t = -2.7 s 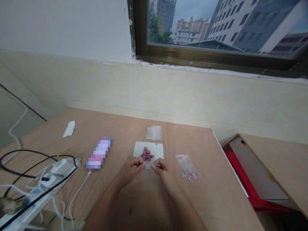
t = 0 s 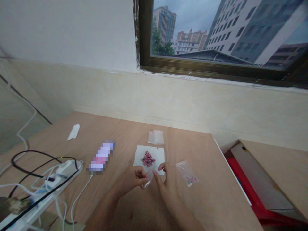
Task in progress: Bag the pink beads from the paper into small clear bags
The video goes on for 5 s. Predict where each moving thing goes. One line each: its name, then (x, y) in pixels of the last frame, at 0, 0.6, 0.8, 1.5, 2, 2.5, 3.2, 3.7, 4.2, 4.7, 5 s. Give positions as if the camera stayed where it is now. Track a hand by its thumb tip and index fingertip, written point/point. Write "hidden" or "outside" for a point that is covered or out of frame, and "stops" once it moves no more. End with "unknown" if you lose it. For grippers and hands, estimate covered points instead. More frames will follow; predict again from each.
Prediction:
small clear zip bag: (152, 175) (146, 177) (147, 179) (147, 181) (146, 181) (147, 175) (137, 165) (137, 162) (138, 162) stops
left hand: (150, 178)/(145, 181) (150, 184)/(144, 184) (149, 181)/(145, 185) (147, 176)/(142, 181) (143, 177)/(140, 183) (143, 179)/(141, 184) (131, 166)/(130, 171) (131, 163)/(131, 167) (132, 160)/(130, 164) (137, 159)/(133, 162) (137, 158)/(135, 161)
right hand: (156, 171)/(158, 172) (147, 176)/(148, 182) (147, 174)/(149, 182) (149, 177)/(151, 182) (151, 180)/(153, 183) (153, 176)/(148, 173) (145, 167)/(147, 167) (145, 163)/(147, 167) (146, 163)/(147, 166) (146, 164)/(148, 164) (147, 163)/(147, 163)

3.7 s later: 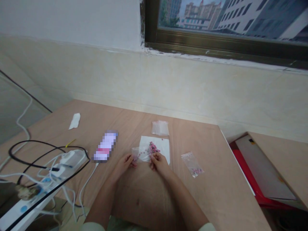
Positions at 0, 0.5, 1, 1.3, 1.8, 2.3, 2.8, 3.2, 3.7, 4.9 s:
small clear zip bag: (141, 154) (142, 153) (143, 152) (144, 152) (144, 151) (155, 169) (155, 165) (154, 167) (155, 169) (164, 128)
left hand: (136, 155)/(136, 159) (137, 152)/(135, 155) (142, 152)/(138, 154) (142, 150)/(140, 153) (141, 155)/(143, 155) (148, 159)/(149, 160) (151, 160)/(151, 164) (150, 161)/(150, 167) (152, 165)/(153, 168) (137, 154)/(138, 158)
right hand: (150, 155)/(152, 158) (151, 155)/(152, 158) (151, 156)/(152, 155) (152, 155)/(152, 154) (154, 153)/(154, 154) (162, 161)/(163, 164) (162, 160)/(163, 163) (157, 161)/(157, 163) (157, 164)/(160, 167) (173, 133)/(175, 132)

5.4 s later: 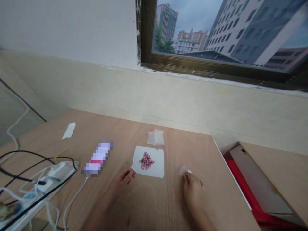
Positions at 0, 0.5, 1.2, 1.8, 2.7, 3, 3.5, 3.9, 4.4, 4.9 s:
small clear zip bag: (186, 173) (155, 185) (144, 187) (148, 178) (143, 181) (137, 170) (137, 165) (138, 164) (139, 161) (135, 161)
left hand: (133, 171)/(134, 177) (151, 188)/(154, 188) (147, 184)/(142, 189) (143, 177)/(140, 181) (136, 173)/(137, 182) (130, 168)/(129, 175) (131, 166)/(130, 166) (132, 165)/(129, 164) (133, 161)/(131, 160) (129, 163)/(128, 161)
right hand: (186, 176)/(184, 175) (159, 180)/(155, 184) (147, 180)/(150, 187) (154, 179)/(156, 185) (149, 173)/(147, 172) (148, 169)/(150, 170) (146, 163)/(147, 167) (147, 163)/(148, 166) (147, 162)/(148, 165) (173, 141)/(173, 139)

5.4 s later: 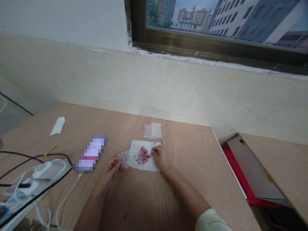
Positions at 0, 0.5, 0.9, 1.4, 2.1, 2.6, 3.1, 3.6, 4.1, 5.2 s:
small clear zip bag: (128, 158) (129, 158) (131, 157) (131, 157) (130, 155) (133, 154) (134, 151) (133, 152) (140, 169) (146, 177)
left hand: (122, 163)/(122, 159) (122, 162)/(122, 160) (124, 160)/(124, 157) (124, 160)/(124, 157) (124, 159)/(124, 157) (123, 156)/(127, 154) (138, 165)/(140, 162) (138, 156)/(137, 163) (136, 166)/(136, 166) (140, 167)/(140, 170)
right hand: (155, 150)/(153, 149) (162, 144)/(160, 143) (160, 146)/(159, 145) (154, 142)/(155, 142) (153, 149)/(152, 147) (141, 153)/(143, 156) (143, 152)/(143, 154) (141, 154)/(142, 157) (147, 155)/(147, 155) (149, 163)/(149, 167)

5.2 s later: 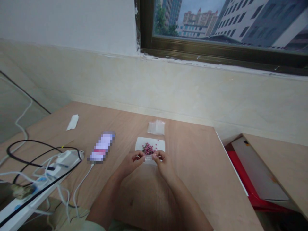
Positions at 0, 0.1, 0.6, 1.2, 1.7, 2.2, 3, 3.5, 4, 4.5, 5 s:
small clear zip bag: (150, 167) (150, 166) (150, 167) (150, 163) (160, 127) stops
left hand: (145, 157)/(146, 160) (147, 157)/(147, 161) (149, 160)/(150, 164) (145, 155)/(145, 159) (132, 158)/(133, 162) stops
right hand: (153, 155)/(153, 158) (153, 154)/(153, 158) (150, 158)/(152, 161) (153, 160)/(152, 163) (164, 125)/(164, 129) (171, 140)/(170, 144) (176, 162)/(176, 165) stops

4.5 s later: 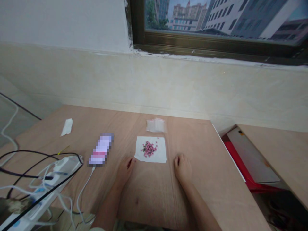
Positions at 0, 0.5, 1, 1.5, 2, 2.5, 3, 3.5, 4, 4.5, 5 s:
small clear zip bag: (159, 125) (159, 125) (159, 125) (159, 125) (159, 125) (159, 125) (159, 125) (159, 125) (159, 125) (159, 125) (169, 128)
right hand: (177, 158)/(178, 161) (177, 157)/(177, 160) (177, 158)/(177, 160) (177, 157)/(177, 160) (177, 157)/(177, 161) (177, 157)/(177, 161) (178, 158)/(177, 160) (178, 157)/(178, 161) (178, 158)/(178, 161) (170, 140)/(169, 137) (175, 131)/(173, 130)

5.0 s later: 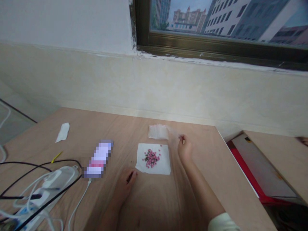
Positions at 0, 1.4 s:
small clear zip bag: (174, 135) (143, 185)
left hand: (135, 172)/(137, 175) (136, 185)/(132, 192)
right hand: (181, 139)/(178, 138) (149, 188)/(149, 193)

